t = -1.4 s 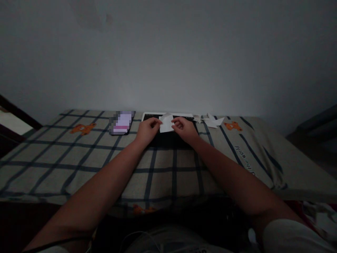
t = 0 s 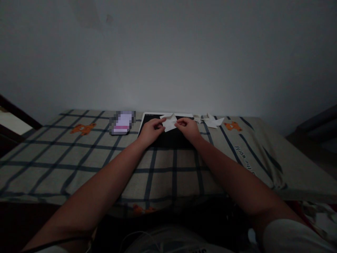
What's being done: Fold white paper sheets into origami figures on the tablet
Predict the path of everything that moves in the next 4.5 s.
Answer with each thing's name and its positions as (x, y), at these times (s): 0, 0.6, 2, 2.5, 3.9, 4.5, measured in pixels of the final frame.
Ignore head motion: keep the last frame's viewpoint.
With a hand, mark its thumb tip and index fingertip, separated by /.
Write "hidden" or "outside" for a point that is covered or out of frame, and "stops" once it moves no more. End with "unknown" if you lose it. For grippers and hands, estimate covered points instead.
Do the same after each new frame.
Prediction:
left hand: (164, 128)/(167, 120) (164, 128)/(163, 120) (164, 126)/(163, 119) (166, 127)/(164, 120) (162, 123)/(161, 118) (161, 124)/(160, 117)
right hand: (176, 124)/(177, 124) (174, 127)/(171, 127) (170, 127)/(170, 125) (172, 127)/(172, 126) (173, 124)/(170, 123) (169, 128)/(167, 128)

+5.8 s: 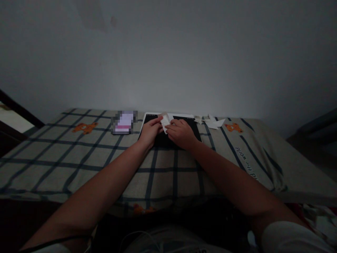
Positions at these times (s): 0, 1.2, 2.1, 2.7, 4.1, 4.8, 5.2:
white folded origami paper: (166, 122) (166, 123) (166, 122) (167, 122) (172, 129) (174, 131) (174, 131)
left hand: (163, 126)/(163, 118) (166, 127)/(164, 119) (165, 127)/(164, 119) (164, 125)/(162, 116) (168, 130)/(170, 123) (170, 131)/(171, 121) (172, 134)/(172, 130)
right hand: (168, 134)/(166, 132) (169, 135)/(167, 134) (168, 135)/(166, 134) (174, 126)/(171, 123) (175, 123)/(176, 120) (175, 125)/(174, 127) (178, 121)/(176, 126)

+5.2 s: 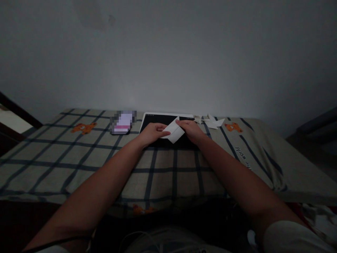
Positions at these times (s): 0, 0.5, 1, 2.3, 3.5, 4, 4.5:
white folded origami paper: (174, 131) (174, 129) (174, 129) (172, 136) (172, 131) (168, 123) (170, 126)
left hand: (171, 134)/(171, 130) (171, 136)/(171, 132) (170, 135)/(173, 130) (171, 131)/(170, 133) (170, 131)/(168, 133) (167, 123)/(167, 123) (168, 126)/(168, 127)

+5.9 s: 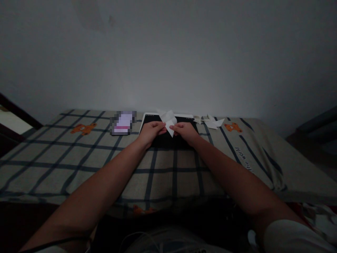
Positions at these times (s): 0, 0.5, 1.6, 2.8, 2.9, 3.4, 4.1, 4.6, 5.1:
white folded origami paper: (170, 122) (169, 122) (170, 127) (166, 128) (166, 129) (167, 130) (167, 132) stops
left hand: (166, 124)/(166, 125) (163, 120)/(162, 123) (167, 128)/(170, 122) (163, 130)/(167, 124) (163, 130)/(167, 125) (163, 130)/(167, 125) (164, 129)/(167, 126) (167, 132)/(170, 127) (169, 129)/(170, 125)
right hand: (170, 128)/(172, 131) (170, 129)/(172, 132) (180, 122)/(174, 119) (176, 131)/(170, 128) (176, 131)/(169, 126) (174, 131)/(167, 128) (173, 132)/(167, 131) (173, 128)/(170, 129) (174, 126)/(173, 126)

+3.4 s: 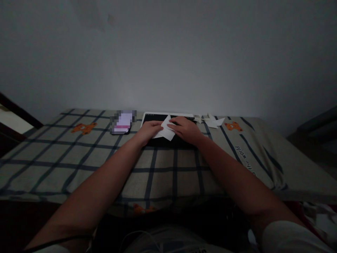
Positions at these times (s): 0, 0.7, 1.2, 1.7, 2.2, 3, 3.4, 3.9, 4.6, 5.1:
right hand: (174, 130)/(167, 127) (173, 131)/(167, 130) (173, 127)/(171, 128) (174, 125)/(173, 125) (174, 125)/(173, 125) (174, 127)/(170, 126) (174, 127)/(172, 127) (175, 124)/(174, 124) stops

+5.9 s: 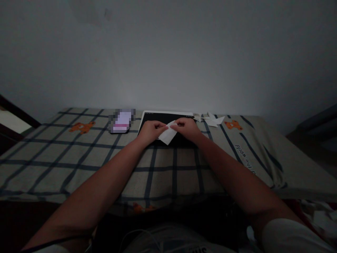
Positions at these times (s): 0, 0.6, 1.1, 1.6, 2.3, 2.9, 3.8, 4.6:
white folded origami paper: (168, 134) (170, 133) (170, 134) (170, 134) (172, 132) (166, 123) (168, 122) (167, 121)
left hand: (168, 127)/(167, 128) (168, 127)/(168, 127) (168, 130)/(168, 129) (169, 129)/(168, 129) (168, 131)/(170, 127) (160, 123)/(159, 119) (165, 126)/(165, 115) (165, 125)/(162, 112)
right hand: (172, 126)/(173, 127) (173, 128)/(174, 130) (173, 127)/(173, 128) (173, 129)/(174, 124) (177, 128)/(175, 122) (171, 124)/(175, 122) (175, 124)/(173, 118) (176, 122)/(174, 123)

